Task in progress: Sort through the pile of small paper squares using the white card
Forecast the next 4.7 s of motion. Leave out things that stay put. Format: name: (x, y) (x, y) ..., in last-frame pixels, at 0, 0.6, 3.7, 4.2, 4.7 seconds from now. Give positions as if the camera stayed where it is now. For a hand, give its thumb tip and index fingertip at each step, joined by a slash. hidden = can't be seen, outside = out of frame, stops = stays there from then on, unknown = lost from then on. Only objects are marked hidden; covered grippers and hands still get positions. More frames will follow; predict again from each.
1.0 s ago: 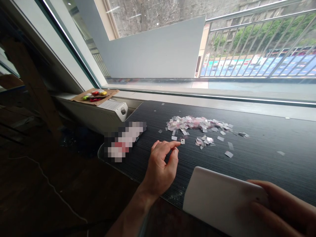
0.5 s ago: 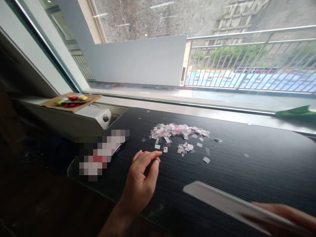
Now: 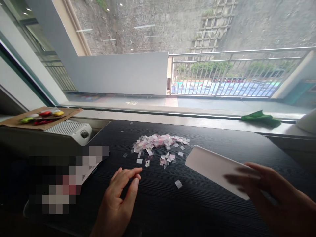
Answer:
white card: hidden (209, 160) hidden (230, 210) (236, 216)
small white paper scrap: hidden hidden (167, 213) (167, 213) outside

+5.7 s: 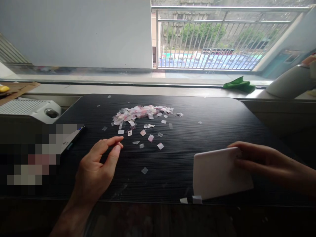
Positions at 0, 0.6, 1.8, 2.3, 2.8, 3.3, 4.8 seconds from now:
white card: (221, 173) (211, 172) (196, 138) (188, 140) (193, 144) (225, 144) (237, 183)
white paper square: (160, 145) (160, 145) (160, 145) (157, 154) (158, 169) (158, 169) hidden
left hand: (119, 146)/(123, 138) (119, 145)/(123, 138) (121, 147)/(129, 141) (130, 156)/(142, 148) (129, 154)/(141, 147) (128, 154)/(137, 145) (129, 154)/(136, 145)
right hand: (235, 162)/(225, 159) (224, 161)/(216, 157) (210, 138)/(206, 132) (199, 137)/(196, 131) (206, 137)/(202, 132) (240, 134)/(230, 134) (251, 165)/(239, 164)

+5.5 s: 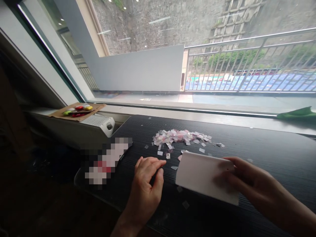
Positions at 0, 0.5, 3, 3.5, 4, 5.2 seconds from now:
white card: (207, 176) (212, 179) hidden hidden (234, 170) (249, 170)
left hand: (159, 169)/(168, 164) (159, 168)/(167, 163) (155, 167)/(164, 159) (155, 167)/(164, 159) (158, 167)/(165, 161) (183, 182)/(191, 172)

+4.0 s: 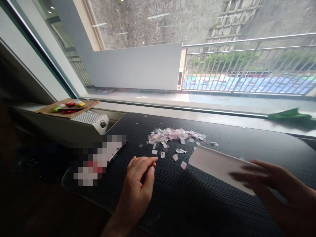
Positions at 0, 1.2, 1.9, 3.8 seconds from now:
white card: (226, 169) (240, 168) (310, 208) (213, 173)
left hand: (151, 167)/(159, 160) (176, 181)/(185, 171) (161, 178)/(166, 169) (147, 177)/(153, 168)
right hand: (244, 174)/(239, 165) (255, 173)/(249, 162) outside (227, 171)/(222, 170)

